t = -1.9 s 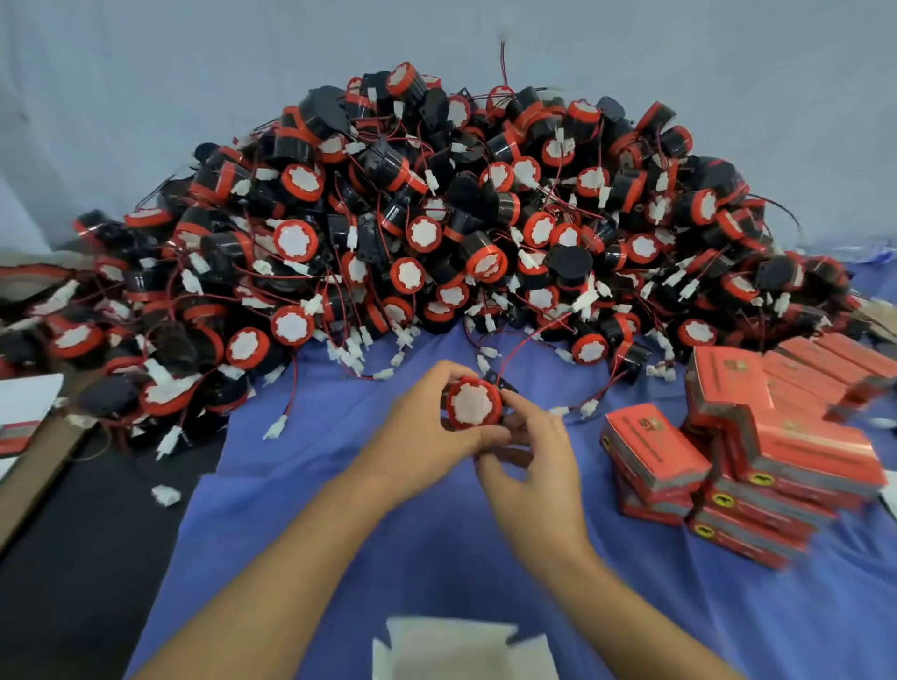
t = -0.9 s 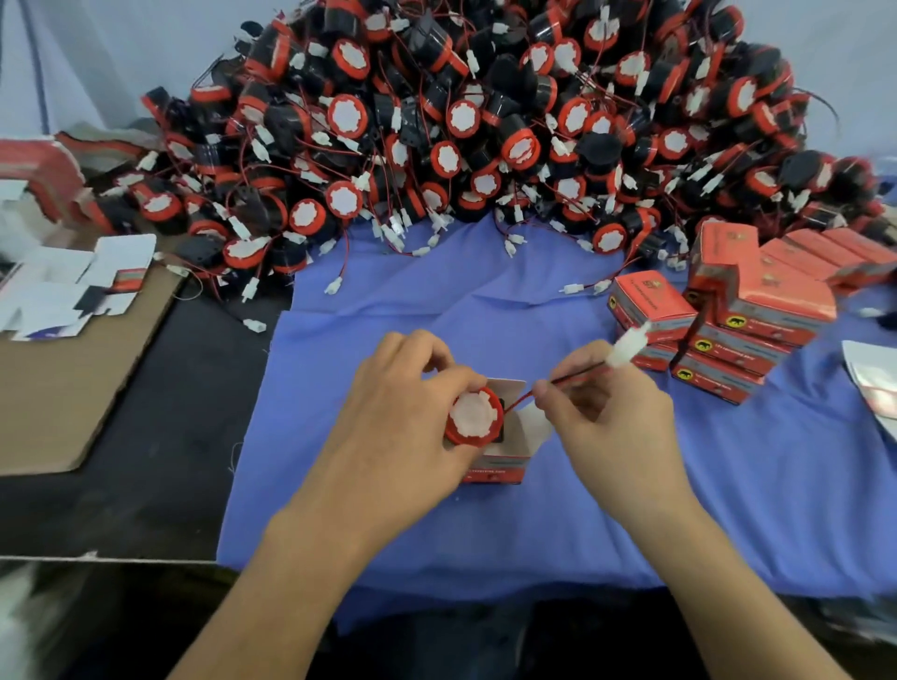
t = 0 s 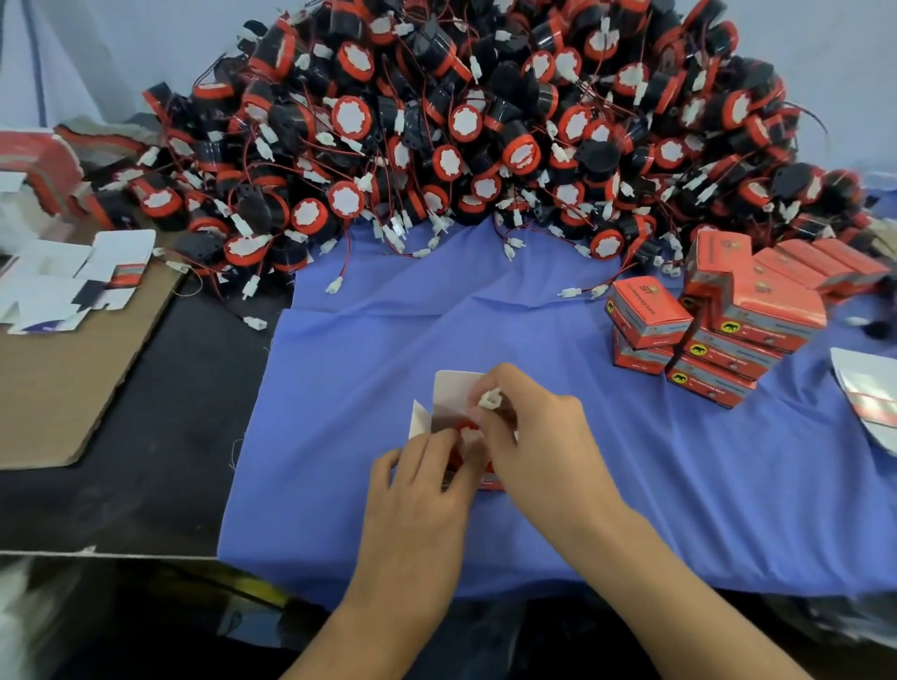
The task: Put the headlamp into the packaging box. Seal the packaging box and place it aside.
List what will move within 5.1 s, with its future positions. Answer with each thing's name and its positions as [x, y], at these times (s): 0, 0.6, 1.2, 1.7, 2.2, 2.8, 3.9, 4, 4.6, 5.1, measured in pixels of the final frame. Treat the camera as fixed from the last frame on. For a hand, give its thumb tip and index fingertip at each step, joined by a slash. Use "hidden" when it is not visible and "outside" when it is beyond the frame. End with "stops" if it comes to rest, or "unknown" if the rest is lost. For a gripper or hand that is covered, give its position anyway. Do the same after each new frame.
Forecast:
red packaging box: [460, 428] [472, 422] [465, 431] [466, 434] [482, 448] [471, 454] stops
left hand: [462, 492]/[481, 454] [452, 513]/[459, 464] [428, 491]/[433, 461] [434, 493]/[435, 455] [413, 456]/[417, 432] [452, 437]/[444, 406] [465, 500]/[457, 446] [464, 487]/[457, 436] [450, 484]/[470, 446] [432, 500]/[462, 450]
right hand: [490, 408]/[483, 415] [440, 429]/[440, 439] [440, 441]/[439, 444] [445, 453]/[447, 470] [590, 406]/[589, 382] [501, 429]/[493, 411] [496, 479]/[489, 431] [495, 478]/[489, 426] [499, 473]/[487, 437] [501, 478]/[484, 447]

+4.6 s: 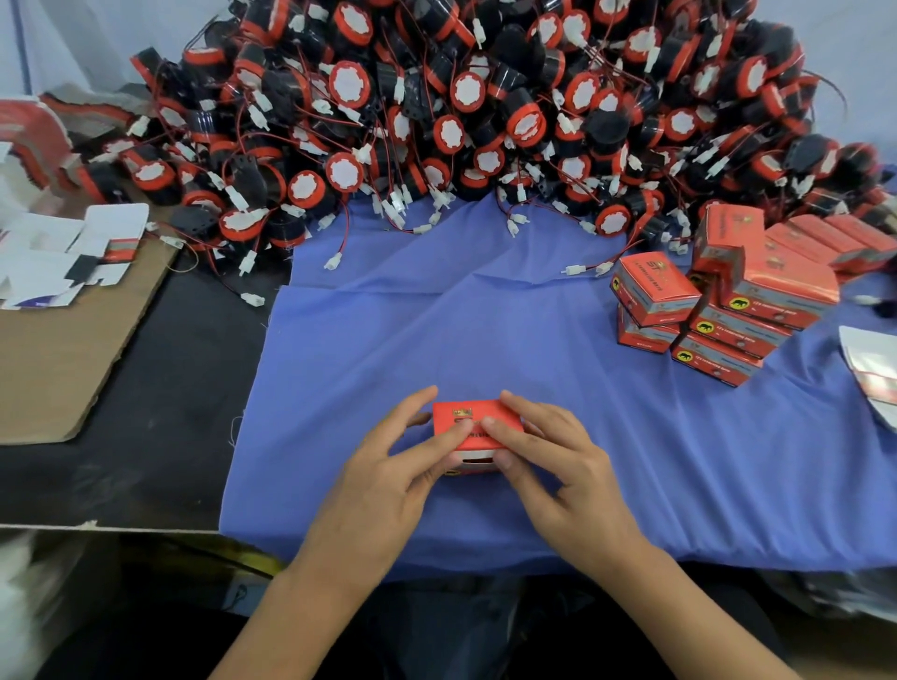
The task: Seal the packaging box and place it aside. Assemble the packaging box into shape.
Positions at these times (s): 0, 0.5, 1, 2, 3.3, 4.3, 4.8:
red packaging box: [476, 433] [473, 431] [488, 421] [691, 253] [679, 251] stops
red packaging box: [872, 376] [872, 376] [872, 376] [872, 376] outside [655, 440] [510, 409]
left hand: [451, 460]/[472, 423] [434, 476]/[464, 427] [464, 448]/[484, 410] [652, 264]/[675, 213] [882, 377]/[855, 367] [584, 474]/[605, 382] [451, 448]/[451, 350]
right hand: [502, 449]/[489, 414] [503, 455]/[487, 424] [503, 443]/[525, 385] [643, 322]/[713, 263] [872, 403]/[896, 388] [623, 529]/[667, 416] [516, 476]/[529, 392]

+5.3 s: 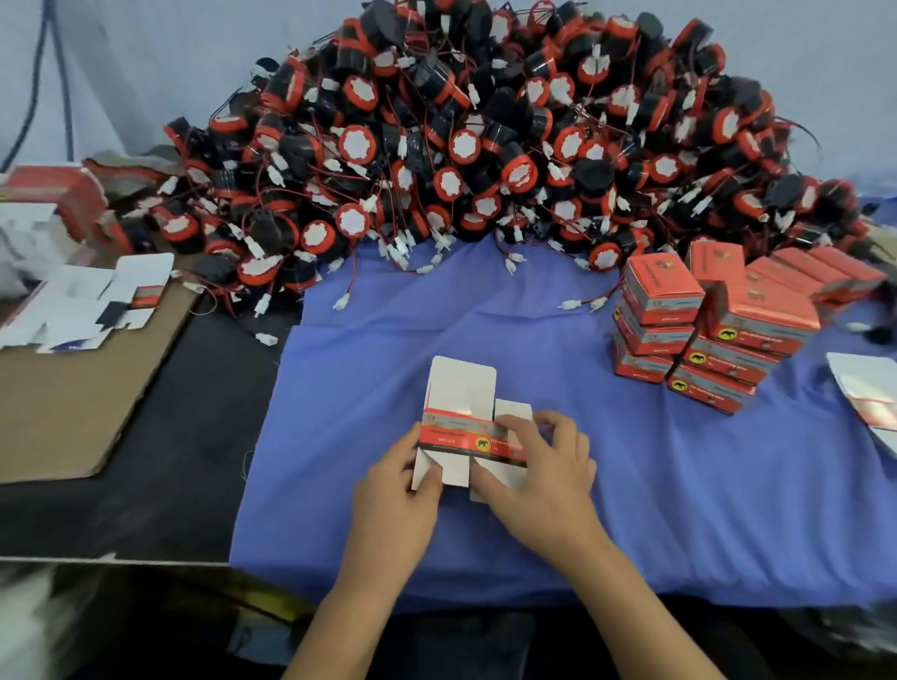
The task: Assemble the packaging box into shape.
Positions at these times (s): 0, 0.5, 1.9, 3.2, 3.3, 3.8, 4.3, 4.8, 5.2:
red packaging box: [472, 435] [493, 421] [506, 444] [493, 481] [495, 481] [492, 470] [487, 462] [480, 465] [489, 464]
left hand: [432, 464]/[451, 418] [462, 461]/[466, 396] [487, 445]/[488, 394] [463, 435]/[501, 415] [467, 424]/[507, 407] [452, 419]/[486, 399] [469, 429]/[491, 411] [471, 425]/[496, 420] [482, 420]/[511, 411]
right hand: [473, 467]/[493, 421] [511, 410]/[499, 389] [555, 406]/[516, 404] [513, 463]/[484, 448] [516, 461]/[487, 450] [518, 421]/[488, 421] [526, 435]/[511, 399] [525, 463]/[501, 462] [509, 466]/[521, 411]

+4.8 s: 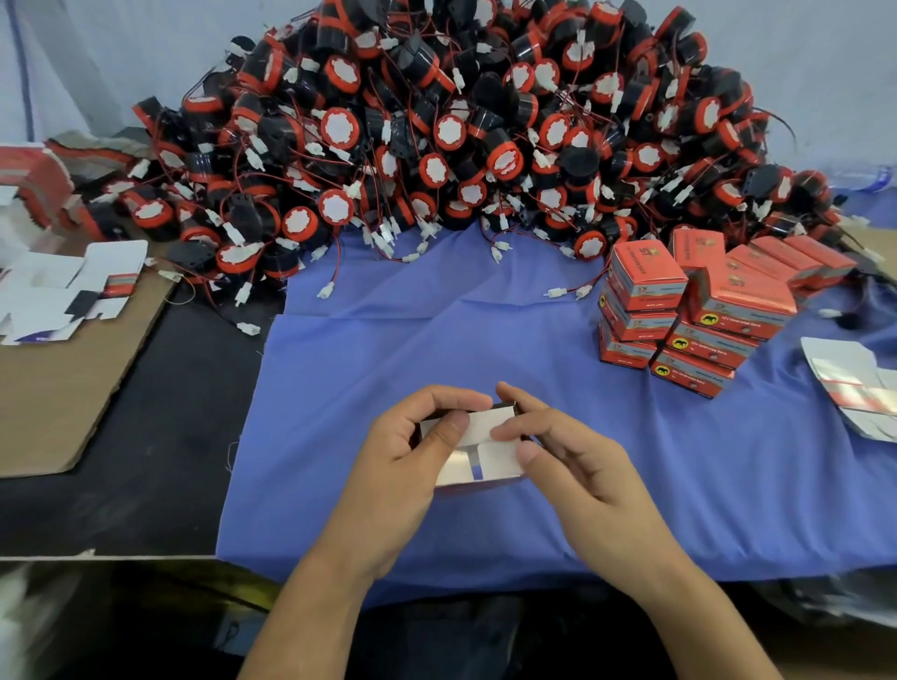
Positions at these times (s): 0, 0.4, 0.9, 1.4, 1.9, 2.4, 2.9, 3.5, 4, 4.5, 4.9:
red packaging box: [474, 447] [482, 445] [493, 444] [502, 451] [496, 451] [495, 445] [488, 440] [513, 440] [473, 420] [475, 440] [469, 439]
left hand: [462, 410]/[488, 404] [473, 404]/[502, 395] [482, 445]/[519, 384] [475, 462]/[527, 387] [478, 452]/[507, 381] [485, 462]/[430, 369] [502, 505]/[446, 370] [550, 530]/[481, 391] [495, 471]/[448, 397] [449, 437]/[435, 411] [420, 434]/[426, 406]
right hand: [516, 447]/[492, 446] [501, 449]/[512, 395] [499, 446]/[517, 390] [496, 455]/[517, 404] [500, 449]/[519, 399] [552, 412]/[529, 383] [515, 484]/[549, 368] [517, 502]/[546, 353] [479, 500]/[490, 383] [520, 426]/[517, 397] [527, 442]/[501, 407]

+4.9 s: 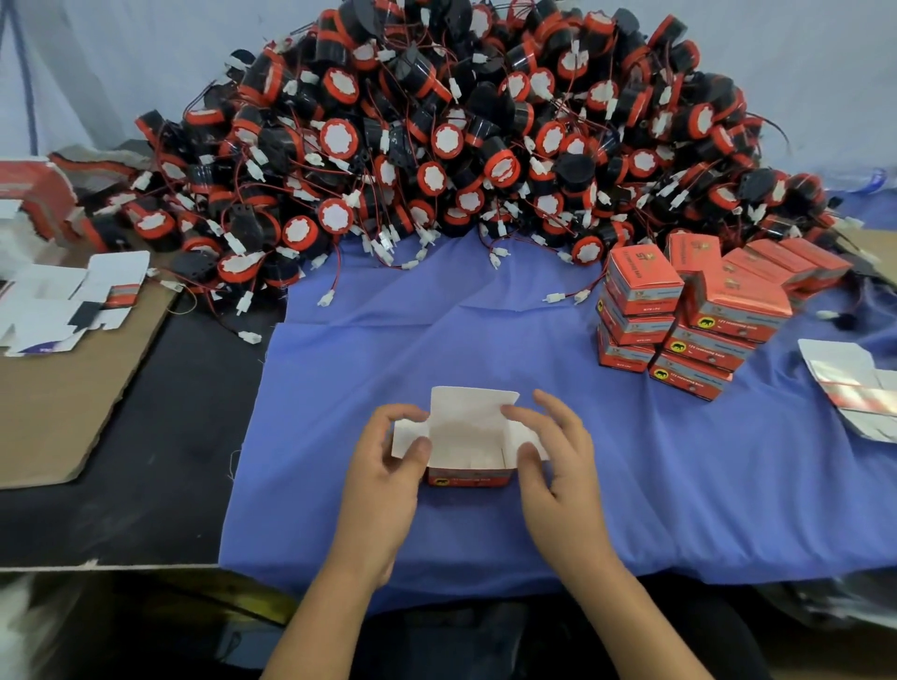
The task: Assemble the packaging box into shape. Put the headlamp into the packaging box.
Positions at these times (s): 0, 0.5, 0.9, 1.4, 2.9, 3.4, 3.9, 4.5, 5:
red and black headlamp with wire: hidden hidden hidden hidden [478, 222] [456, 348] [463, 422] [466, 442] [455, 446]
left hand: [420, 441]/[426, 412] [437, 447]/[442, 397] [437, 448]/[445, 392] [434, 356]/[442, 312] [479, 219]/[469, 200] [459, 338]/[455, 319] [454, 410]/[464, 396] [465, 440]/[458, 447] [484, 476]/[468, 455]
right hand: [527, 447]/[501, 412] [527, 451]/[493, 396] [521, 438]/[486, 396] [522, 352]/[509, 306] [517, 240]/[505, 231] [530, 312]/[549, 304] [526, 398]/[526, 408] [493, 397]/[501, 425] [523, 393]/[527, 408]

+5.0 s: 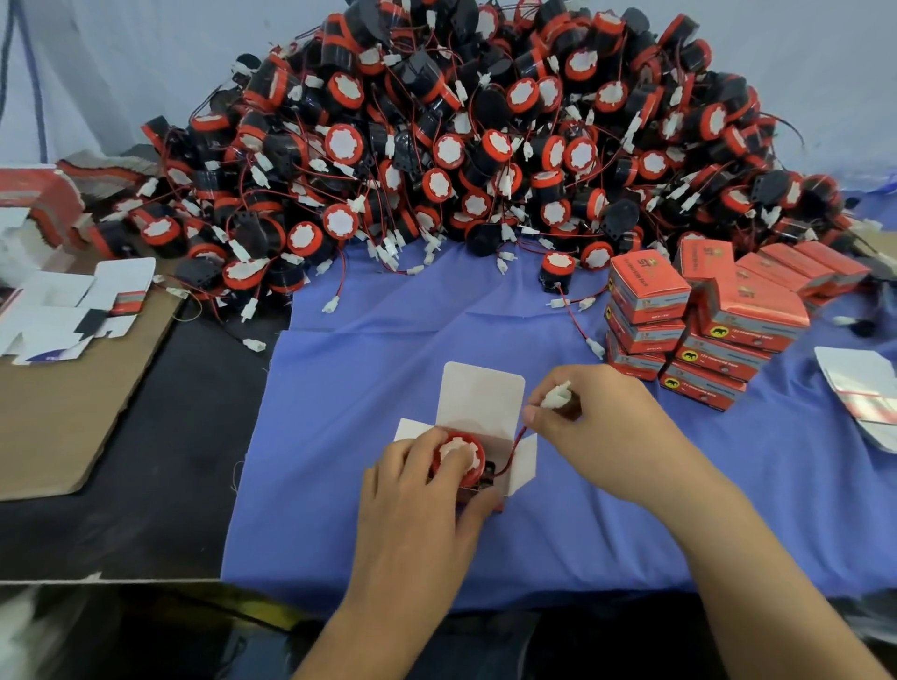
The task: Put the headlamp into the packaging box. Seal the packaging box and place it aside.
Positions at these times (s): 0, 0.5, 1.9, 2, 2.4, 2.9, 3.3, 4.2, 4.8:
red packaging box: [476, 446] [469, 447] [467, 437] [469, 437] [469, 435] [476, 455] [474, 451] [471, 465] [470, 465]
left hand: [490, 490]/[474, 469] [483, 488]/[472, 455] [469, 500]/[471, 473] [457, 500]/[456, 484] [457, 500]/[410, 463] [472, 488]/[440, 451] [471, 488]/[456, 459] [443, 490]/[443, 451] [451, 490]/[446, 447]
right hand: [529, 406]/[534, 421] [494, 401]/[485, 416] [455, 433]/[435, 442] [451, 435]/[432, 440] [440, 450]/[434, 462] [549, 410]/[532, 395] [505, 444]/[501, 407] [510, 477]/[486, 440] [494, 475]/[481, 431]

